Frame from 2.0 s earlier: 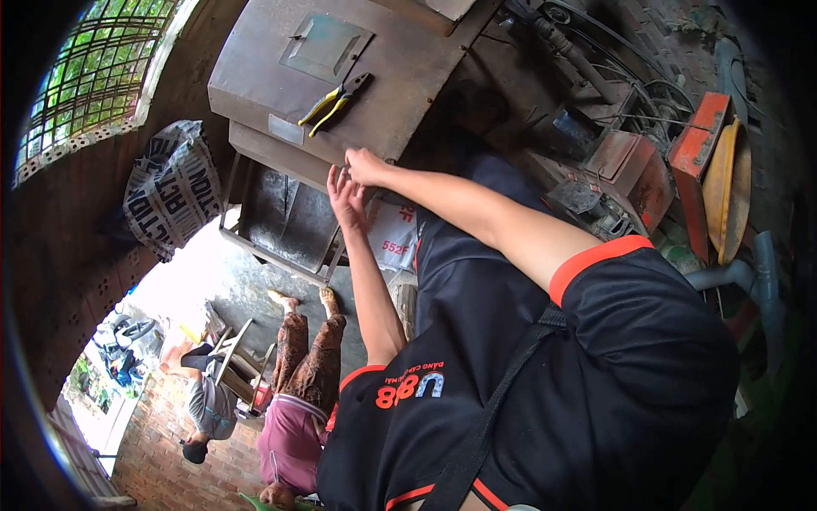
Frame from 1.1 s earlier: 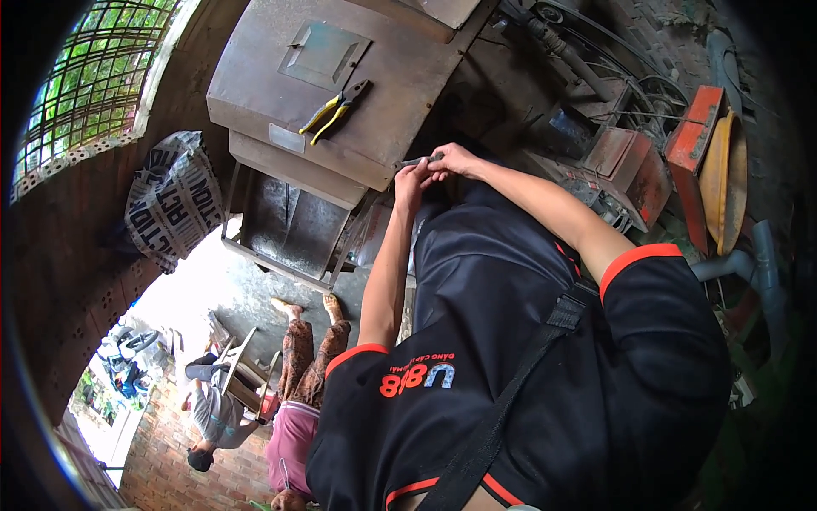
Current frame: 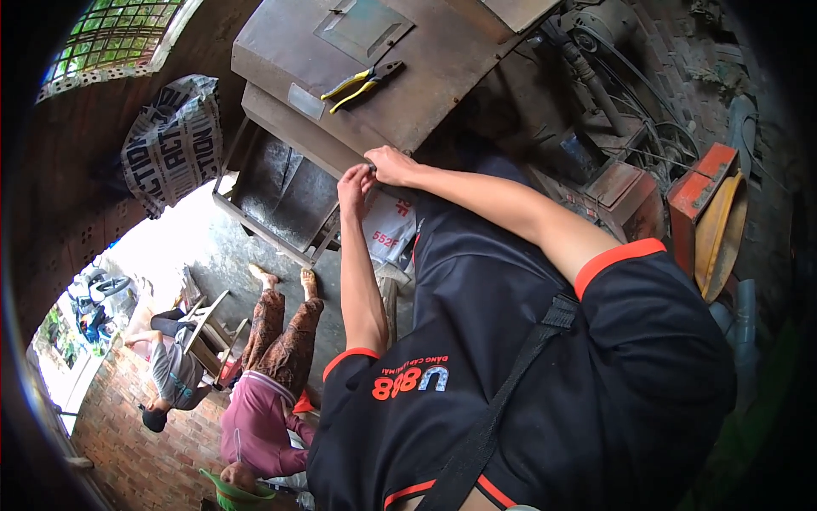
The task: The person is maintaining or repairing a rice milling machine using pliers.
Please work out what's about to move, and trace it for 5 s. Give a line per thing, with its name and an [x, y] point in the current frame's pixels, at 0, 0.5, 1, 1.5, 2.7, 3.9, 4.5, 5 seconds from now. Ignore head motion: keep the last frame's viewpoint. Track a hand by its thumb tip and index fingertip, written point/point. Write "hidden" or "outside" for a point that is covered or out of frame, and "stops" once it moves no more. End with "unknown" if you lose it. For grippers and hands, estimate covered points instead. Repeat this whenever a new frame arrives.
small metal wrench: [370, 169] [427, 162] [411, 133] [360, 161] [415, 173] [390, 180] [378, 184] [386, 183]
left hand: [365, 169]/[366, 166] [442, 173]/[445, 171] [411, 149]/[412, 155] [372, 157]/[364, 148] [424, 181]/[425, 188] [389, 191]/[395, 194] stops
right hand: [376, 169]/[373, 163] [437, 171]/[436, 170] [405, 116]/[412, 110] [360, 153]/[360, 152] [410, 154]/[409, 151] [401, 153]/[407, 164] [399, 160]/[403, 158] [400, 158]/[402, 151]

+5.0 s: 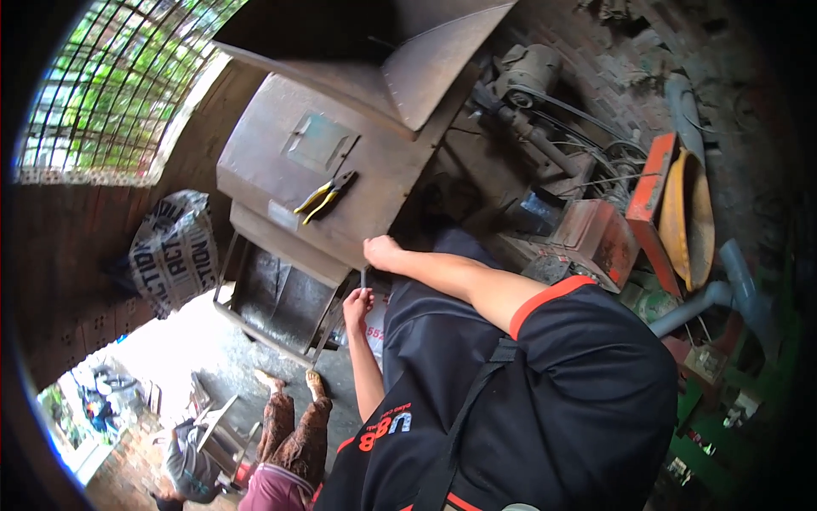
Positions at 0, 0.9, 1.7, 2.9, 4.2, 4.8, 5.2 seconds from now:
small metal wrench: [364, 278] [374, 266] [369, 266] [382, 218] [339, 224] [387, 255] [380, 264]
left hand: [366, 289]/[372, 290] [374, 274]/[379, 277] [366, 273]/[370, 277] [389, 221]/[379, 216] [353, 222]/[335, 224] [408, 265]/[407, 257] [385, 281]/[385, 272]
right hand: [372, 254]/[373, 249] [403, 222]/[416, 230] [375, 251]/[376, 249] [381, 217]/[385, 216] [414, 238]/[413, 241] [408, 257]/[401, 258] [375, 261]/[378, 264]

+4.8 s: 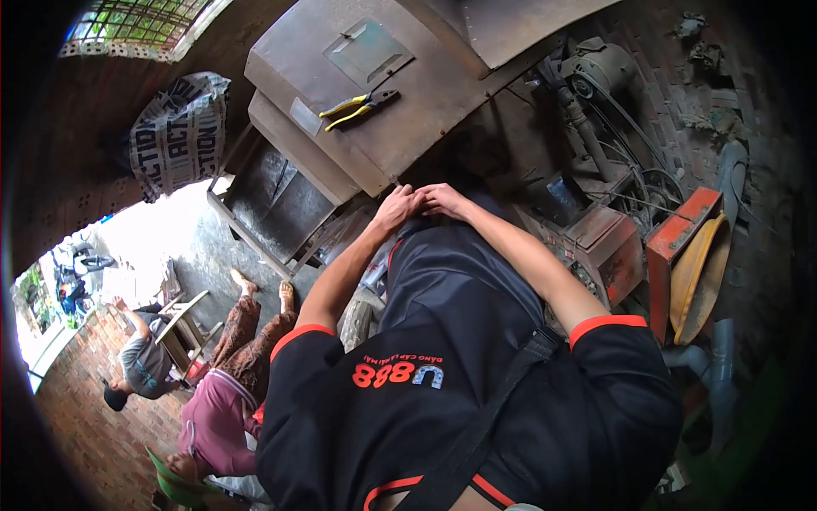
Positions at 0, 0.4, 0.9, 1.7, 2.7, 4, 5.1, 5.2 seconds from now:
small metal wrench: [403, 187] [393, 193] [379, 185] [378, 184] [404, 167] [417, 177] [409, 184] [410, 185]
left hand: [422, 205]/[424, 195] [393, 213]/[396, 204] [364, 184]/[379, 190] [357, 192]/[360, 192] [428, 149]/[418, 139] [443, 185]/[438, 183] [396, 177]/[374, 177] [397, 176]/[377, 178]
right hand: [425, 196]/[417, 195] [389, 189]/[390, 193] [390, 175]/[383, 184] [392, 177]/[409, 177] [430, 140]/[425, 140] [439, 188]/[445, 191] [414, 189]/[426, 202] [414, 190]/[427, 201]

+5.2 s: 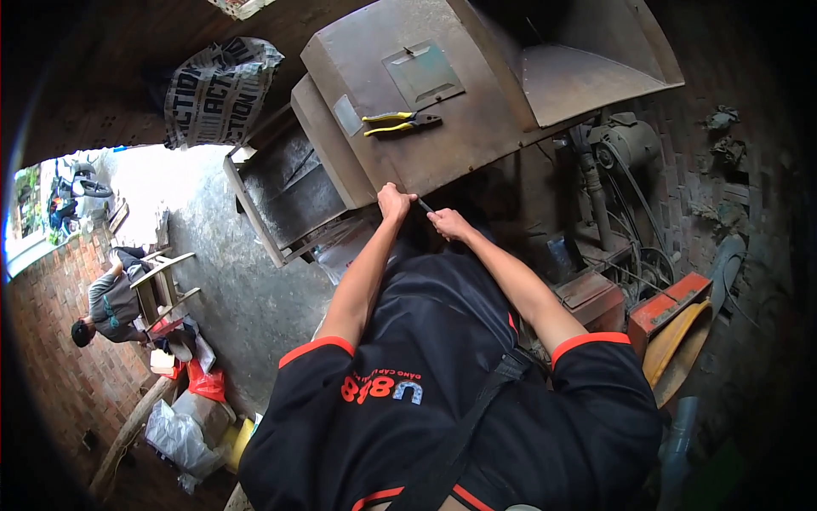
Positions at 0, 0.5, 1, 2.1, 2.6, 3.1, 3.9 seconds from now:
small metal wrench: [425, 207] [489, 196] [486, 160] [481, 152] [472, 180] [462, 182] [449, 171]
left hand: [415, 196]/[396, 192] [419, 185]/[396, 187] [408, 211]/[389, 206] [419, 276]/[419, 276] [433, 204]/[429, 205] [457, 193]/[452, 192] [432, 172]/[425, 172]
right hand: [428, 213]/[437, 227] [497, 204]/[499, 205] [493, 150]/[495, 150] [492, 140]/[499, 133] [468, 188]/[470, 197] [450, 185]/[450, 197] [474, 165]/[471, 156]

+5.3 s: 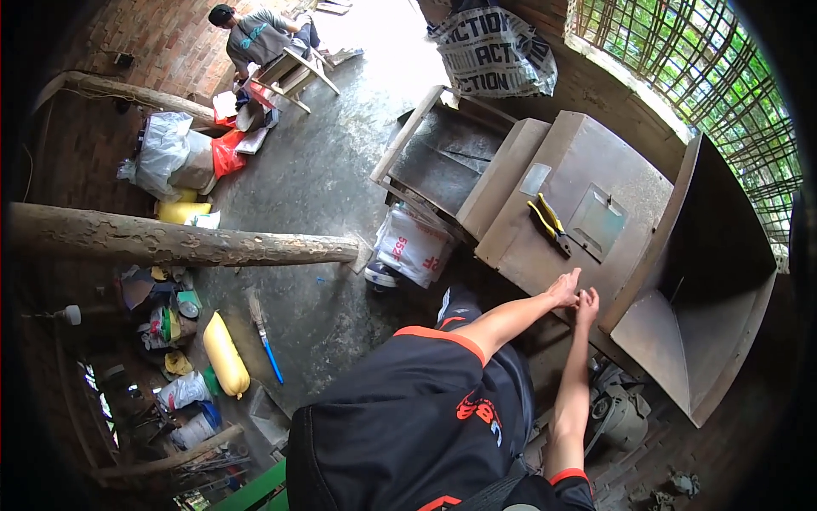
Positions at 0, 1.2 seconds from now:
small metal wrench: [578, 295] [522, 312]
left hand: [576, 296]/[577, 267] [508, 308]/[506, 305]
right hand: [581, 289]/[589, 284] [512, 322]/[507, 324]

